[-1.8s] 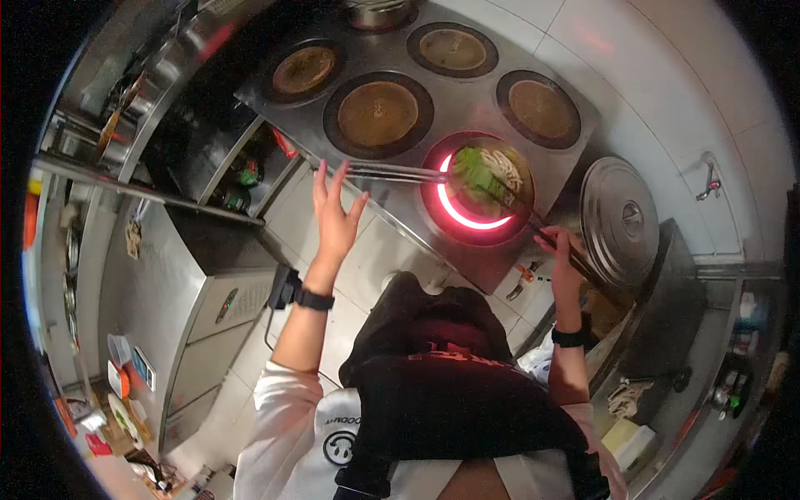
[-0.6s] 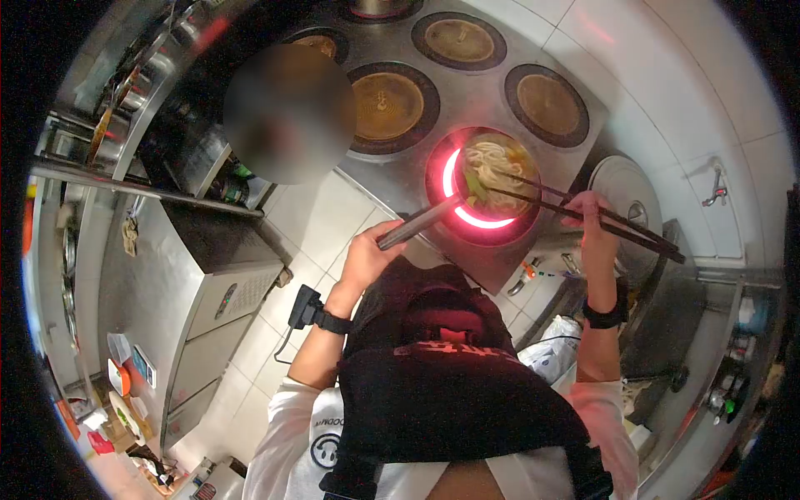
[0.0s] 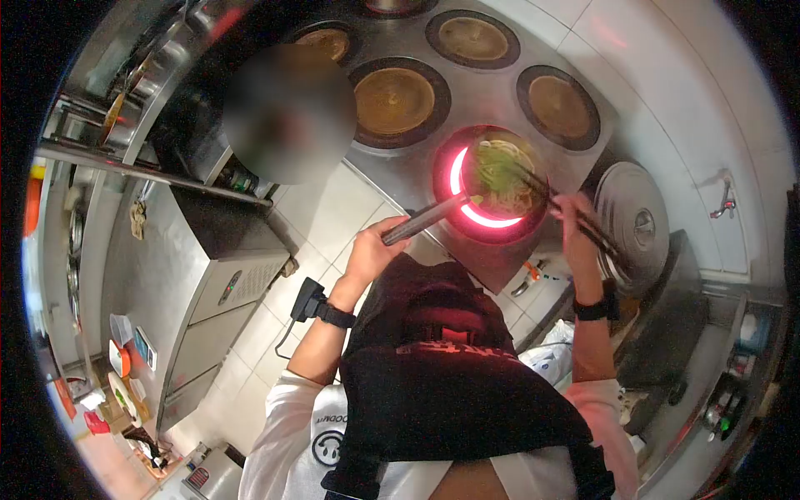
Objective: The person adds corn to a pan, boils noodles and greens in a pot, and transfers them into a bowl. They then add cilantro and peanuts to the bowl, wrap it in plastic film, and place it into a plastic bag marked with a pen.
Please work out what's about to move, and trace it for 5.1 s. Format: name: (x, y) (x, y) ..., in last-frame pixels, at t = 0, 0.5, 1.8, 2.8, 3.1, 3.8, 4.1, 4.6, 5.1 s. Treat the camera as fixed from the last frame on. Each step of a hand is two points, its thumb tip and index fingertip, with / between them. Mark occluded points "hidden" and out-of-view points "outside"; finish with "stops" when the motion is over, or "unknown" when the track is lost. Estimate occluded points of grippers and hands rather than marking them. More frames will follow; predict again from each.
pair of long dark chopsticks: (570, 215) (567, 218) (562, 233) (602, 228) (590, 232) (581, 230) (606, 234) (597, 218) (606, 236)
left hand: (411, 241)/(408, 218) (418, 254)/(416, 228) (401, 249)/(416, 218) (430, 268)/(430, 238) (430, 269)/(430, 243) (431, 271)/(433, 246) (431, 272)/(432, 247) (434, 273)/(432, 248) (469, 281)/(480, 268)
right hand: (576, 200)/(566, 204) (567, 213)/(563, 213) (579, 227)/(566, 232) (620, 222)/(610, 224) (597, 221)/(588, 229) (578, 219)/(572, 221) (606, 221)/(592, 229) (600, 211)/(589, 213) (610, 226)/(601, 231)

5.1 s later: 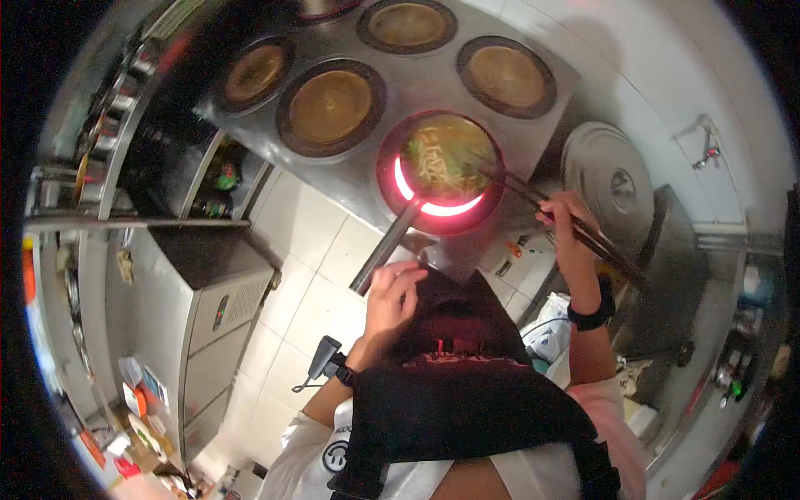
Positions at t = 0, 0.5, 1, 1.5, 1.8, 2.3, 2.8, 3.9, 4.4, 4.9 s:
pair of long dark chopsticks: (560, 215) (633, 316) hidden hidden hidden (652, 326) stops
large round steel stockpot lid: (610, 187) (610, 187) (610, 187) (607, 188) (639, 212) (666, 233) stops
long-handled steel ladle: (669, 354) (669, 354) (669, 354) (669, 354) (669, 354) (669, 354) (664, 355) (593, 223) (626, 233) (572, 227)
left hand: (410, 284)/(418, 270) (472, 307)/(481, 301) (570, 301)/(574, 295) (572, 309)/(574, 299) (561, 307)/(565, 300) (576, 300)/(580, 296) (574, 295)/(580, 290) (517, 313)/(520, 304) (413, 283)/(428, 249) (358, 260)/(350, 246)
right hand: (558, 206)/(548, 213) (648, 301)/(650, 295) (649, 288)/(655, 280) (611, 183)/(608, 180) (645, 207)/(644, 206) (656, 324)/(660, 326) (642, 361)/(636, 364) (605, 233)/(603, 231) (648, 302)/(645, 298) (622, 337)/(621, 301)

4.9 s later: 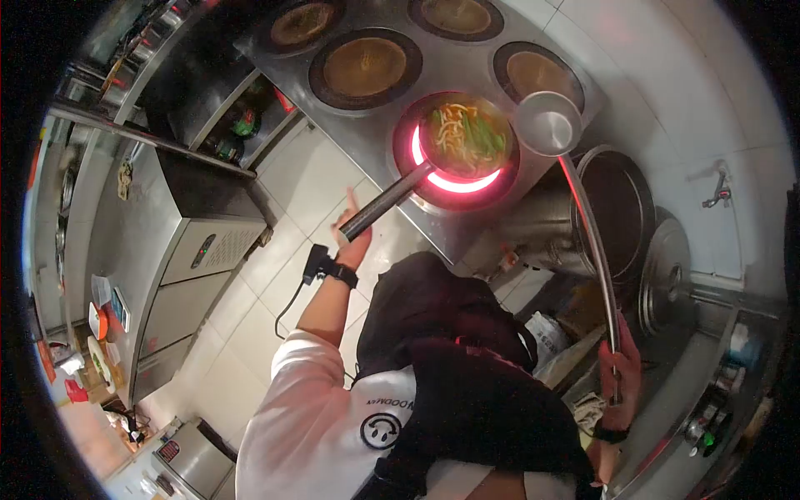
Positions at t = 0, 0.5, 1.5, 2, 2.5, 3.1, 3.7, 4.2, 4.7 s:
large round steel stockpot lid: (666, 278) (666, 278) (666, 278) (666, 278) (666, 278) (658, 274) (615, 217) stops
long-handled steel ladle: (588, 219) (551, 180) (640, 209) (709, 314) (654, 394) (693, 379) (693, 379) (693, 379) hidden
left hand: (356, 219)/(353, 202) (362, 276)/(362, 278) (458, 243)/(461, 234) (541, 272)/(543, 257) (584, 275)/(590, 261) (567, 291)/(564, 281) (574, 293)/(576, 282) (546, 282)/(543, 273) (475, 290)/(478, 283)
right hand: (618, 350)/(621, 315) (583, 338)/(601, 298) (603, 335)/(610, 305) (622, 362)/(614, 352) (611, 401)/(622, 405) (662, 271)/(665, 272) (617, 213)/(617, 214) (634, 375)/(642, 370) (617, 341)/(625, 338)

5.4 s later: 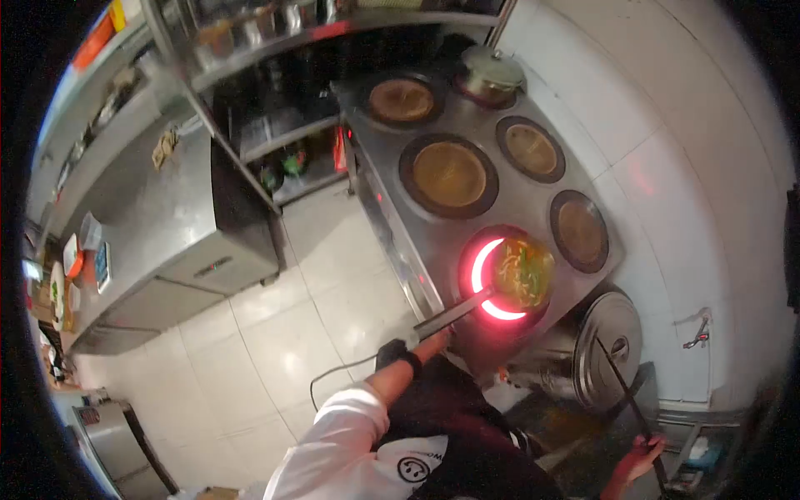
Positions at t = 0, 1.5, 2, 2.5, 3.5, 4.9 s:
steel saucepan with long handle: (519, 274) (519, 274) (519, 274) (516, 276) (523, 269) (141, 344)
pair of long dark chopsticks: (632, 406) (614, 336) (621, 316) (639, 355) (623, 338) (171, 302)
left hand: (444, 330)/(445, 324) (458, 363)/(460, 342) (433, 298)/(435, 290) (473, 345)/(470, 330) (491, 336)/(492, 333) (167, 411)/(169, 422)
right hand: (663, 440)/(655, 442) (638, 380)/(635, 371) (638, 339)/(632, 329) (644, 356)/(641, 345) (635, 378)/(632, 370) (181, 289)/(185, 283)

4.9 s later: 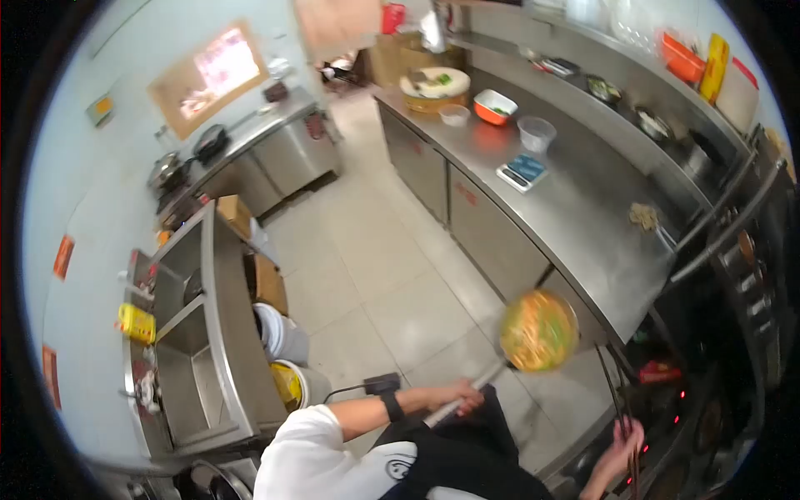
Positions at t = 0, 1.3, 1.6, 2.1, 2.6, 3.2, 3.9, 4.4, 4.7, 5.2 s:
steel saucepan with long handle: (538, 331) (490, 117) (500, 110) (512, 112) (514, 111) (513, 109) (518, 113) (527, 118) (526, 113) (519, 95)
pair of long dark chopsticks: (621, 412) (564, 123) (555, 116) (557, 105) (557, 117) (558, 120) (563, 125) (569, 125) (567, 124) (555, 115)
left hand: (484, 395)/(471, 399) (460, 117)/(460, 121) (474, 110)/(474, 114) (488, 113)/(488, 115) (493, 114)/(493, 115) (497, 113)/(495, 115) (499, 118)/(495, 118) (497, 122)/(493, 118) (494, 120)/(492, 115) (492, 107)/(492, 105)
right hand: (637, 427)/(634, 419) (568, 119)/(564, 123) (551, 110)/(547, 116) (570, 99)/(564, 104) (567, 112)/(559, 116) (569, 116)/(561, 118) (574, 122)/(567, 124) (575, 121)/(568, 124) (570, 118)/(562, 123) (554, 108)/(549, 112)

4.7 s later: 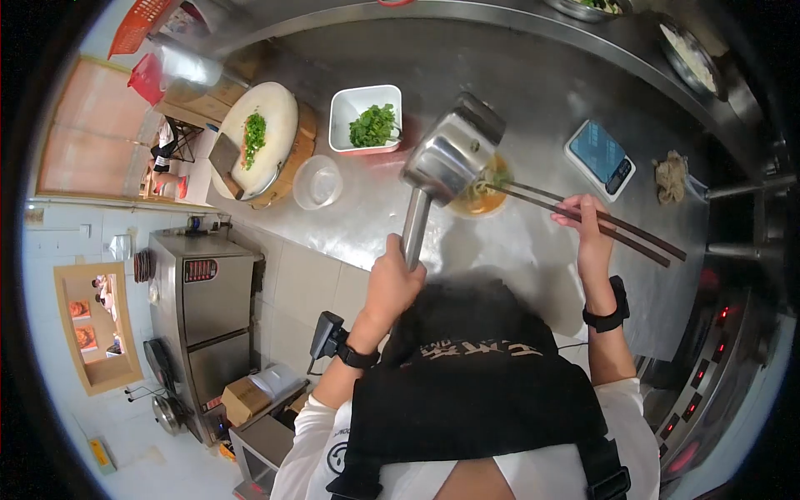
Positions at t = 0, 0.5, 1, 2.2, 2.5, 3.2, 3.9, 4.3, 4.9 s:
steel saucepan with long handle: (452, 150) (422, 133) (415, 144) (418, 143) (399, 142) (426, 143) (422, 140) (409, 142) (395, 139)
pair of long dark chopsticks: (585, 219) (557, 218) (567, 257) (580, 241) (550, 224) (553, 231) (556, 242) (576, 261) (575, 245)
left hand: (415, 262)/(401, 248) (396, 260)/(390, 240) (395, 266)/(397, 233) (392, 267)/(383, 232) (386, 264)/(382, 236) (399, 267)/(386, 234) (395, 262)/(383, 230) (390, 264)/(379, 231) (383, 267)/(383, 234)
right hand: (590, 195)/(568, 204) (547, 194)/(534, 199) (556, 234)/(529, 225) (590, 227)/(575, 231) (566, 218)/(551, 220) (542, 214)/(534, 216) (567, 231)/(553, 235) (579, 251)/(572, 254) (605, 249)/(586, 248)

